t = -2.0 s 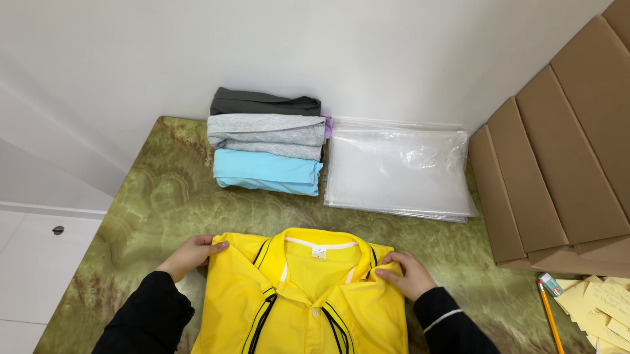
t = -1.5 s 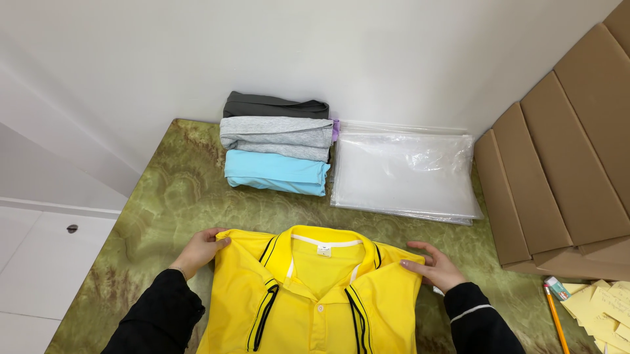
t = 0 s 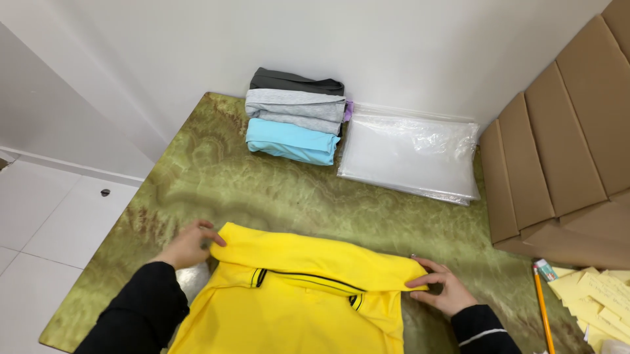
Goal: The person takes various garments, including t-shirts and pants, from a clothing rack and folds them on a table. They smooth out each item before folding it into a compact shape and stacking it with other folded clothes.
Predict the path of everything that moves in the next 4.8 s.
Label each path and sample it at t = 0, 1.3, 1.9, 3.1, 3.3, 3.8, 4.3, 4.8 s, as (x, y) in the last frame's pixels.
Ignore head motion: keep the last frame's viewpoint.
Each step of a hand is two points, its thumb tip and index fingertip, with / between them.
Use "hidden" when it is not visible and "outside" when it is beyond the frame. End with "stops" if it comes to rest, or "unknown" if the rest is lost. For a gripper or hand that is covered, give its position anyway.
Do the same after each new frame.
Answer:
yellow polo shirt: (305, 295) (296, 338) outside outside (292, 351) outside (297, 333) (292, 351)
left hand: (201, 250)/(224, 246) (237, 298)/(243, 255) (206, 338)/(209, 317) (212, 330)/(215, 305) (206, 315)/(214, 298) outside/(211, 325) (196, 348)/(201, 326) outside/(205, 321)
right hand: (412, 295)/(409, 285) (374, 330)/(376, 284) outside outside/(381, 322) (399, 343)/(394, 313) outside/(378, 319) (400, 346)/(395, 325) (335, 351)/(338, 311)

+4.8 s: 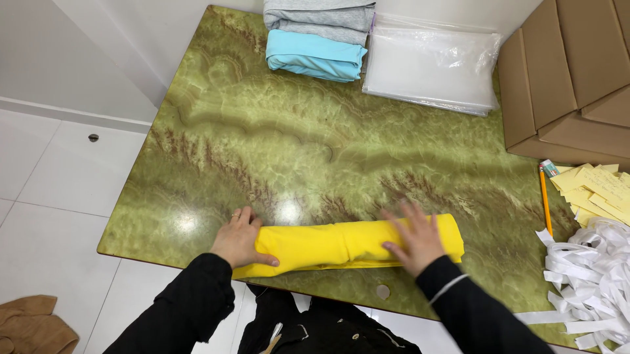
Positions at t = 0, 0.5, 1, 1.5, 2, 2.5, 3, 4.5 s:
yellow polo shirt: (345, 246) (331, 258) (396, 238) (392, 236) (274, 163) (236, 138) (220, 115) outside
left hand: (279, 268)/(258, 230) (279, 260)/(279, 259) (422, 253)/(423, 240) (352, 259)/(391, 243) (214, 176)/(241, 144) (185, 144)/(178, 113) (169, 88)/(185, 98) outside
right hand: (381, 244)/(382, 212) (338, 264)/(338, 240) (374, 248)/(363, 246) (453, 208)/(444, 218) (313, 154)/(327, 160) (279, 133)/(292, 146) (255, 105)/(264, 126) outside

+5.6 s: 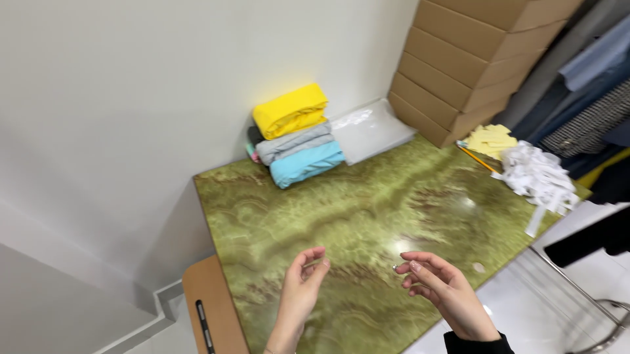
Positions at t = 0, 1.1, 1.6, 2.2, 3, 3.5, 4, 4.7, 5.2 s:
left hand: (326, 262)/(323, 251) (623, 271)/(614, 262) outside/(629, 181) outside outside outside outside outside outside
right hand: (414, 267)/(402, 259) outside outside outside outside outside outside outside outside

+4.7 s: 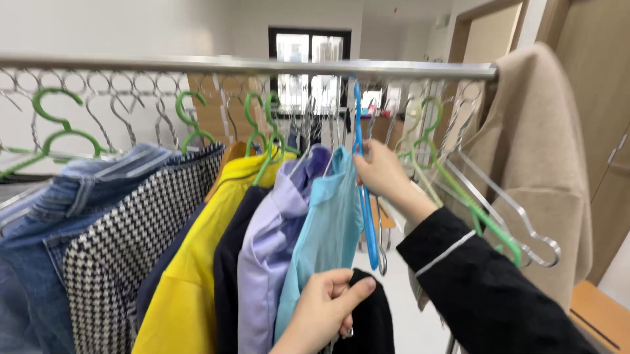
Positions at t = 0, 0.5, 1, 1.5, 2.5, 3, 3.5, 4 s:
black drawstring pants: (369, 320) outside outside outside hidden hidden hidden hidden
blue plastic hanger: (363, 182) (366, 203) hidden hidden hidden hidden hidden hidden
left hand: (372, 282)/(342, 302) (377, 313)/(349, 343) outside unknown
right hand: (354, 156)/(359, 145) (444, 226)/(450, 246) outside outside unknown

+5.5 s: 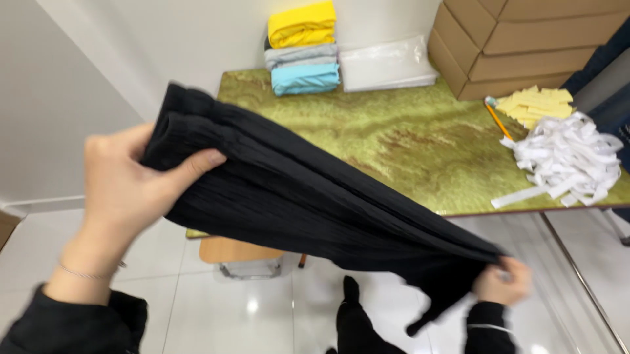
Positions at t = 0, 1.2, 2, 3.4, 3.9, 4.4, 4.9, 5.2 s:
black drawstring pants: (330, 211) (334, 180) (338, 174) (333, 161) (330, 162) (341, 153) (334, 156) (340, 152)
left hand: (220, 153)/(183, 162) (312, 138)/(301, 122) (341, 151)/(339, 133) (378, 158)/(378, 155) (309, 180)/(317, 191) (318, 160)/(332, 172) (289, 162)/(293, 166) (299, 174)/(301, 184)
right hand: (500, 268)/(502, 257) (384, 152)/(388, 143) (471, 237)/(492, 209) (503, 160)/(511, 168) (501, 166)/(510, 163) (542, 123)/(555, 123) (524, 129)/(523, 116) (516, 144)/(522, 136)

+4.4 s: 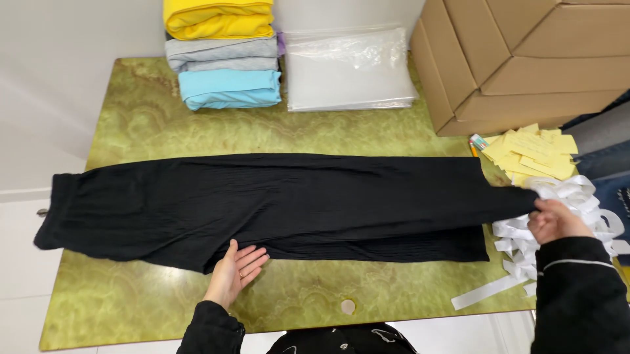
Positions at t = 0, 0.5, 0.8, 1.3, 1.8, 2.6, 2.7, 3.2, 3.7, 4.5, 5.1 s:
black drawstring pants: (276, 208) (268, 206) (275, 205) (271, 213) (266, 216) (274, 222) (276, 222) (282, 217) (266, 208) (254, 211) (259, 212)
left hand: (232, 239)/(257, 246) (199, 226)/(206, 232) (206, 258)/(212, 266) (204, 260)/(207, 270) (200, 243)/(198, 260) (214, 173)/(210, 174) (211, 173)/(209, 174) (210, 155)/(202, 154) (68, 238)/(67, 236) (50, 170)/(43, 178) (49, 217)/(46, 220)
right hand: (535, 201)/(551, 206) (511, 198)/(513, 177) (498, 227)/(507, 212) (492, 236)/(507, 249) (481, 220)/(489, 216) (472, 180)/(477, 169) (479, 177)/(479, 166) (479, 170)/(485, 163) (356, 200)/(356, 193) (274, 212)/(285, 189) (292, 259)/(303, 235)

